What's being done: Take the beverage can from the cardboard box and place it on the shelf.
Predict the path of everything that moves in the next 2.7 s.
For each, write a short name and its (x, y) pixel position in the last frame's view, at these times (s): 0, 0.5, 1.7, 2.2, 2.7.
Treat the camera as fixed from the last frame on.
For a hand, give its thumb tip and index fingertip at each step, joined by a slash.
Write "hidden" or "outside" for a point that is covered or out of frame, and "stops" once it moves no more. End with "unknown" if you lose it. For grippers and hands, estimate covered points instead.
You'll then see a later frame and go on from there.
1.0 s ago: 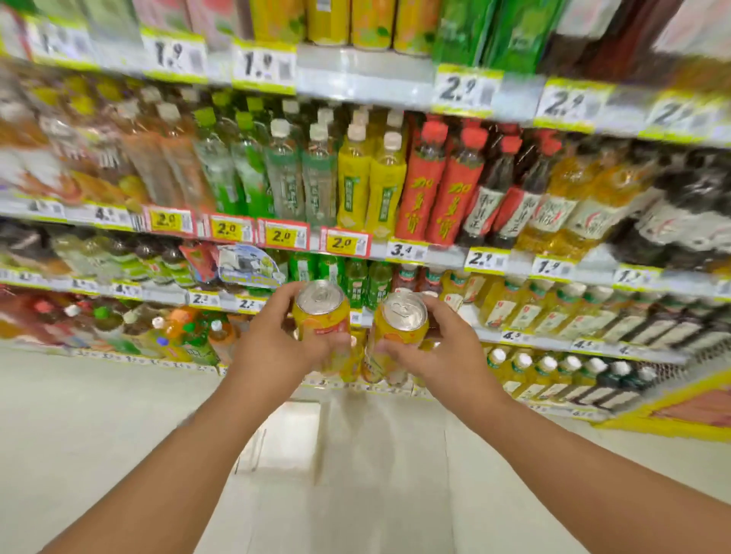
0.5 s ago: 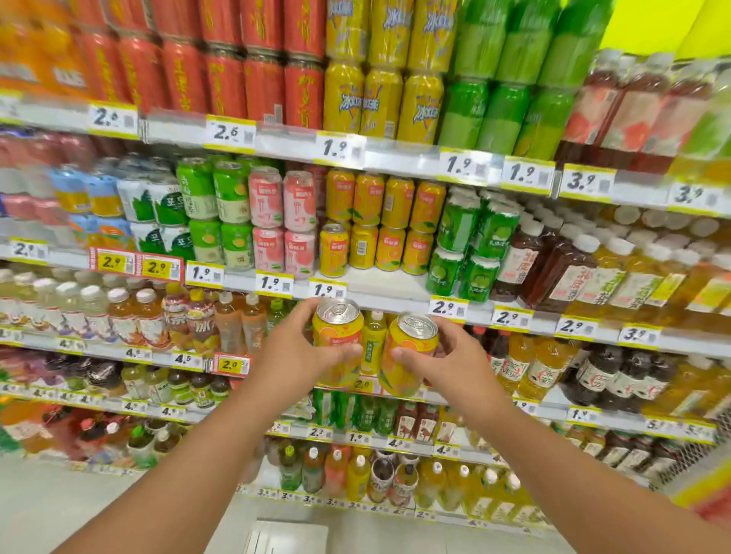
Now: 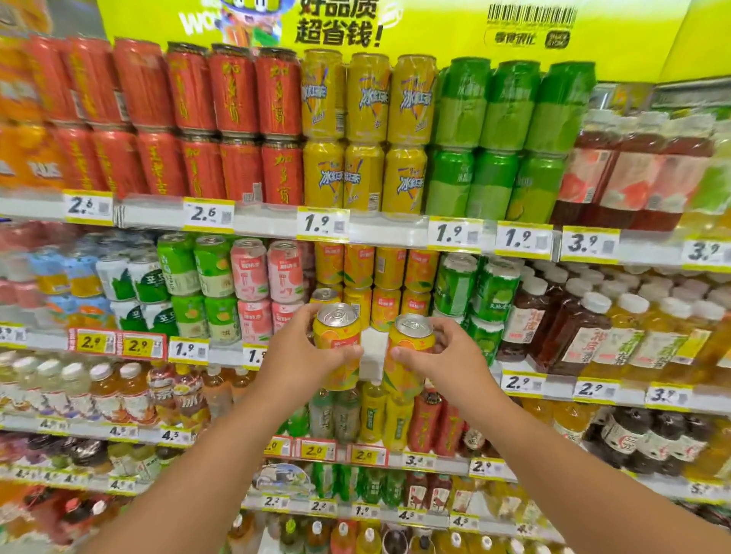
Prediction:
yellow beverage can: (338, 342) (357, 316) (358, 319) stops
yellow beverage can: (409, 352) (399, 320) (393, 322) stops
left hand: (365, 347)/(335, 310) (379, 321)/(355, 294) (377, 321)/(353, 305) (366, 335)/(341, 308) (357, 365)/(350, 344)
right hand: (391, 348)/(418, 321) (383, 318)/(402, 299) (382, 319)/(397, 303) (387, 337)/(404, 314) (386, 365)/(391, 335)

